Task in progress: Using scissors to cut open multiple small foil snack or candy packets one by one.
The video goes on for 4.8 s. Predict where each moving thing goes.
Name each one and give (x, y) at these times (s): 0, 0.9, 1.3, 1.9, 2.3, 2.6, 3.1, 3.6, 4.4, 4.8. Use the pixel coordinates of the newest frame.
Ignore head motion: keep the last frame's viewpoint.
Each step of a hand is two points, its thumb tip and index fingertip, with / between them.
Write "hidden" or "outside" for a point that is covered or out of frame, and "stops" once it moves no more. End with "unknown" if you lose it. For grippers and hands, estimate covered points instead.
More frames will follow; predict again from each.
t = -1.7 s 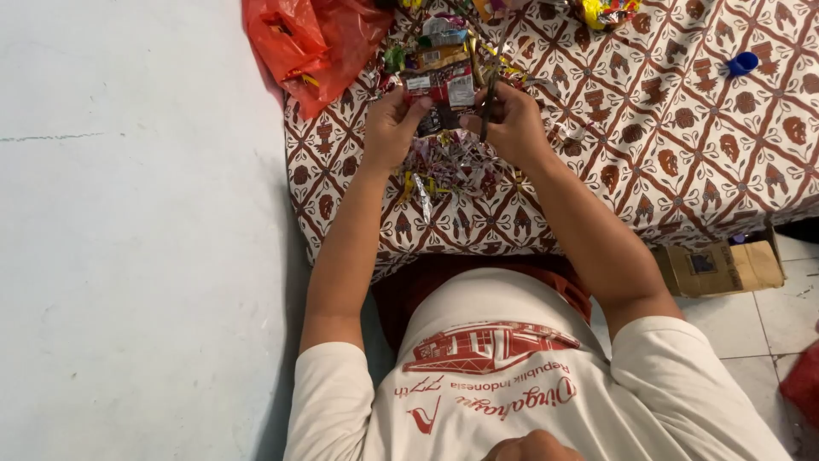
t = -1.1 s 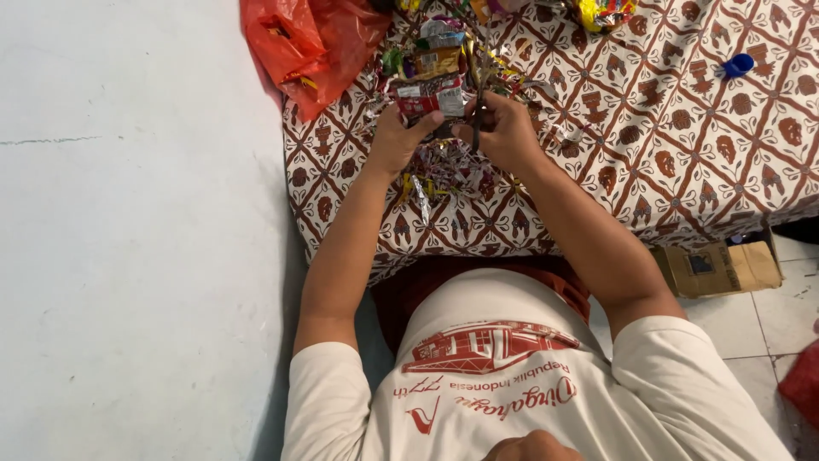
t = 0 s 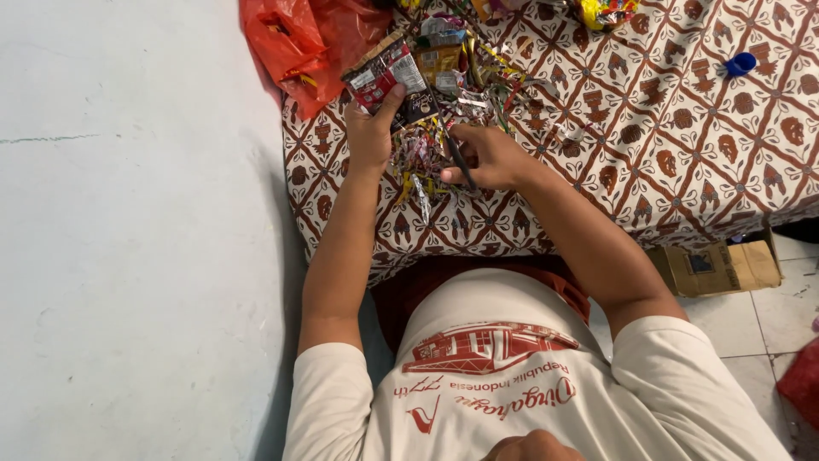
black-handled scissors: (444, 128) (443, 128) (444, 128) (450, 122) (454, 120) (458, 116) (465, 110) (480, 89) (443, 131) (444, 132)
red and black foil packet: (390, 82) (394, 80) (396, 82) (413, 88) (419, 95) (424, 101) (432, 108) (436, 111) (389, 81) (389, 82)
left hand: (402, 88)/(403, 87) (416, 99)/(409, 93) (419, 99)/(412, 82) (441, 112)/(422, 84) (435, 120)/(430, 97) (444, 126)/(438, 99) (454, 134)/(440, 106) (451, 142)/(444, 114) (414, 98)/(403, 78) (417, 98)/(410, 90)
right hand: (444, 177)/(454, 162) (441, 181)/(454, 163) (438, 179)/(457, 163) (439, 176)/(453, 156) (439, 170)/(462, 153) (436, 166)/(460, 149) (436, 160)/(458, 142) (451, 139)/(466, 137) (446, 181)/(451, 169) (445, 182)/(453, 169)

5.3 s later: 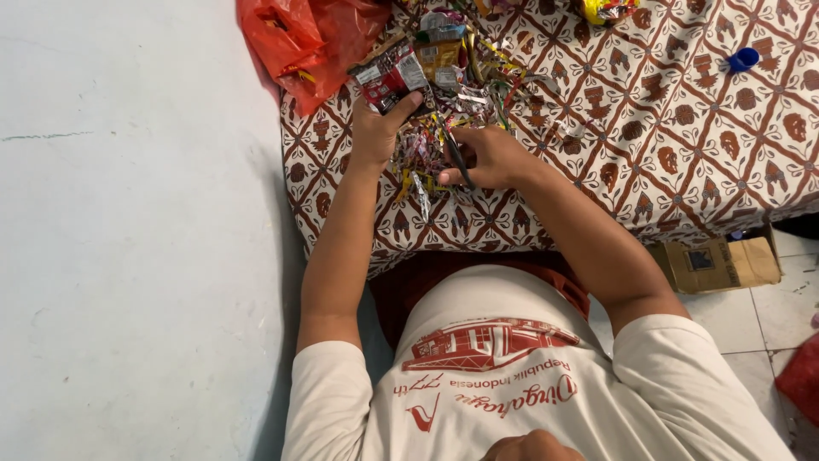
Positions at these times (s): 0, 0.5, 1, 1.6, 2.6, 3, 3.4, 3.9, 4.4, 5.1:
black-handled scissors: (444, 129) (444, 128) (443, 130) (444, 128) (451, 123) (459, 114) (465, 111) (452, 121) (442, 133) (442, 132)
red and black foil packet: (390, 78) (391, 80) (382, 77) (393, 81) (412, 89) (427, 101) (433, 108) (404, 89) (390, 80) (391, 80)
left hand: (419, 94)/(414, 92) (419, 96)/(414, 92) (411, 94)/(397, 73) (419, 96)/(414, 91) (434, 107)/(431, 102) (447, 128)/(444, 107) (454, 133)/(451, 122) (430, 106)/(418, 89) (419, 91)/(411, 84) (417, 90)/(408, 80)
right hand: (438, 181)/(454, 163) (438, 184)/(456, 163) (439, 182)/(451, 162) (437, 182)/(452, 163) (438, 179)/(456, 155) (438, 166)/(464, 146) (441, 161)/(466, 144) (444, 173)/(457, 155) (441, 187)/(455, 169) (441, 182)/(454, 164)

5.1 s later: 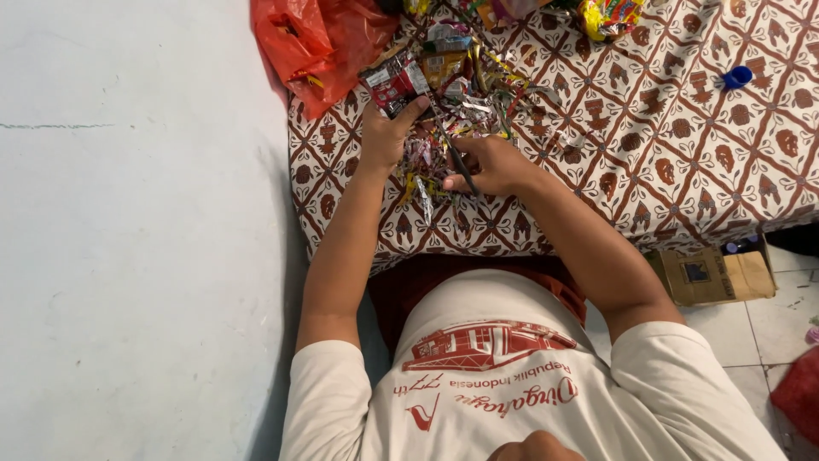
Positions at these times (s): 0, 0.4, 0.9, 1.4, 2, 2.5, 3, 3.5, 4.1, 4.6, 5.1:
black-handled scissors: (445, 138) (444, 138) (446, 136) (447, 136) (448, 131) (453, 123) (459, 121) (462, 119) (471, 101) (446, 134) (446, 133)
red and black foil packet: (397, 87) (395, 85) (399, 87) (405, 91) (416, 96) (423, 105) (433, 112) (436, 112) (434, 95) (409, 81) (409, 80)
left hand: (422, 97)/(413, 87) (417, 96)/(410, 86) (427, 102)/(421, 92) (434, 107)/(427, 104) (441, 111)/(436, 110) (450, 130)/(442, 119) (455, 135)/(453, 120) (453, 132)/(451, 115) (441, 112)/(447, 116) (416, 100)/(425, 110) (420, 96)/(429, 110)
right hand: (443, 188)/(455, 170) (443, 188)/(455, 172) (441, 188)/(455, 169) (441, 186)/(456, 166) (438, 182)/(459, 163) (436, 182)/(460, 160) (439, 168)/(463, 152) (435, 167)/(461, 151) (447, 144)/(463, 139) (437, 184)/(453, 163) (436, 182)/(452, 164)

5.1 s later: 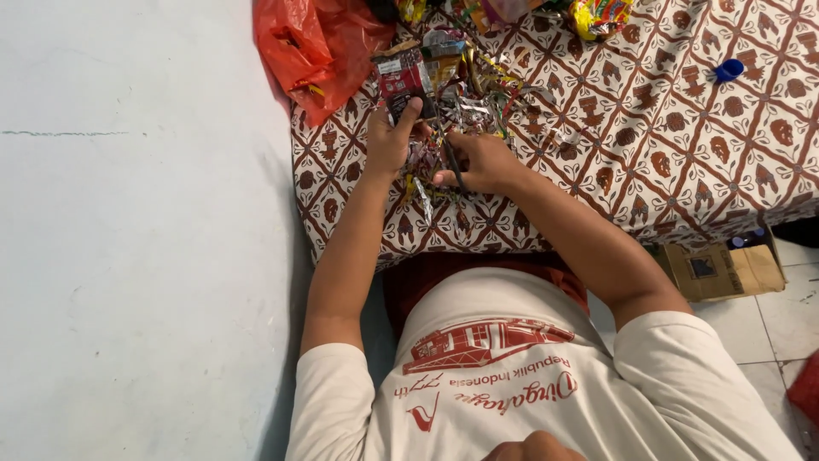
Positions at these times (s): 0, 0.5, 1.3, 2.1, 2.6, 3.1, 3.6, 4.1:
black-handled scissors: (443, 134) (444, 132) (447, 126) (449, 130) (451, 128) (456, 124) stops
red and black foil packet: (404, 85) (407, 86) (418, 94) (418, 94) (425, 98) (429, 102) (435, 105) (437, 106)
left hand: (415, 99)/(424, 113) (424, 103)/(430, 122) (434, 116)/(439, 125) (434, 110)/(438, 112) (437, 122)/(442, 117) (440, 127)/(443, 121) (448, 129)/(446, 134) (447, 131)/(449, 134)
right hand: (435, 182)/(449, 165) (434, 178)/(449, 162) (435, 172)/(454, 160) (436, 178)/(456, 154) (436, 174)/(457, 156) (435, 165)/(457, 154) (432, 158)/(453, 150) (437, 158)/(461, 147)

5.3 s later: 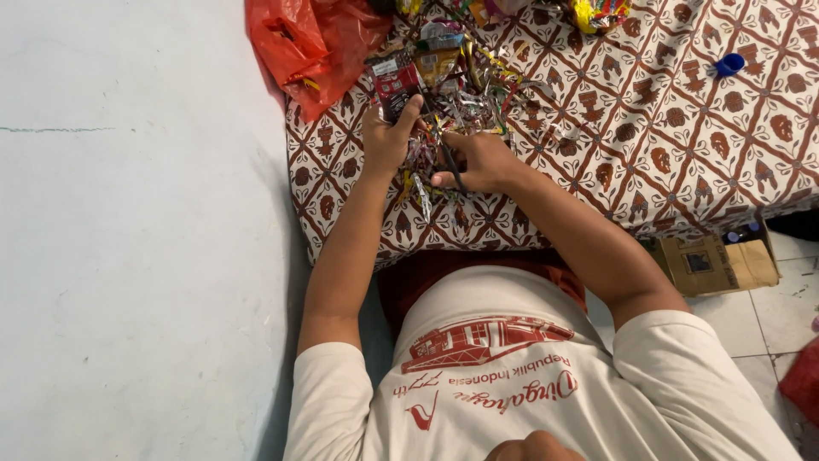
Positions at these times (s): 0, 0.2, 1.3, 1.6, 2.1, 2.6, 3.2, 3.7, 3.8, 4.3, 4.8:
black-handled scissors: (439, 133) (440, 132) (440, 131) (443, 130) (444, 125) (447, 119) (443, 126) (478, 96) (481, 94) (490, 87) (499, 85)
red and black foil packet: (397, 85) (399, 85) (400, 86) (407, 89) (412, 90) (414, 90) (389, 82) (432, 107) (434, 105) (430, 113) (447, 117)
left hand: (418, 97)/(421, 116) (419, 100)/(423, 118) (424, 99)/(421, 108) (432, 108)/(426, 118) (434, 116)/(432, 124) (434, 111)/(434, 118) (405, 93)/(419, 116) (451, 123)/(449, 137) (448, 119)/(447, 131) (432, 106)/(416, 133) (450, 126)/(448, 116)
right hand: (433, 183)/(448, 165) (433, 180)/(447, 163) (434, 179)/(449, 164) (435, 176)/(449, 165) (435, 175)/(450, 163) (436, 167)/(449, 157) (434, 176)/(445, 161) (449, 135)/(459, 112) (452, 133)/(460, 111) (454, 126)/(464, 109) (457, 121)/(472, 102)

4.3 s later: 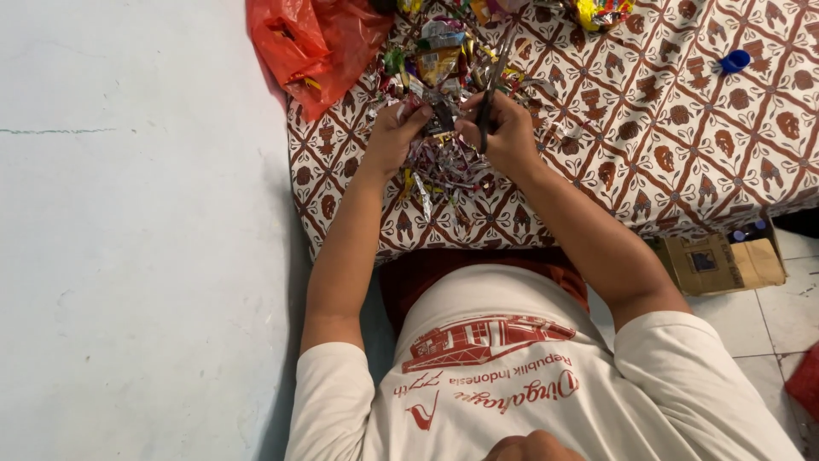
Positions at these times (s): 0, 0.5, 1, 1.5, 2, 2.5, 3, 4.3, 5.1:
black-handled scissors: (491, 85) (500, 82) (532, 75) (497, 76) (500, 79) (473, 93) (530, 70) (444, 135) (443, 131)
red and black foil packet: (431, 111) (448, 116) (451, 120) (440, 115) (436, 126) (427, 131) (451, 80) (392, 74) (396, 77)
left hand: (432, 104)/(417, 132) (451, 124)/(449, 115) (441, 117)/(449, 118) (421, 100)/(422, 103) (415, 94)/(418, 82) (406, 90)/(406, 77) (425, 108)/(432, 85) (405, 95)/(405, 93) (425, 103)/(428, 110)
right hand: (455, 124)/(465, 108) (458, 119)/(473, 101) (479, 100)/(488, 79) (460, 120)/(469, 106) (461, 119)/(466, 111) (457, 137)/(456, 124) (480, 99)/(486, 92) (433, 178)/(454, 170) (435, 176)/(447, 166)

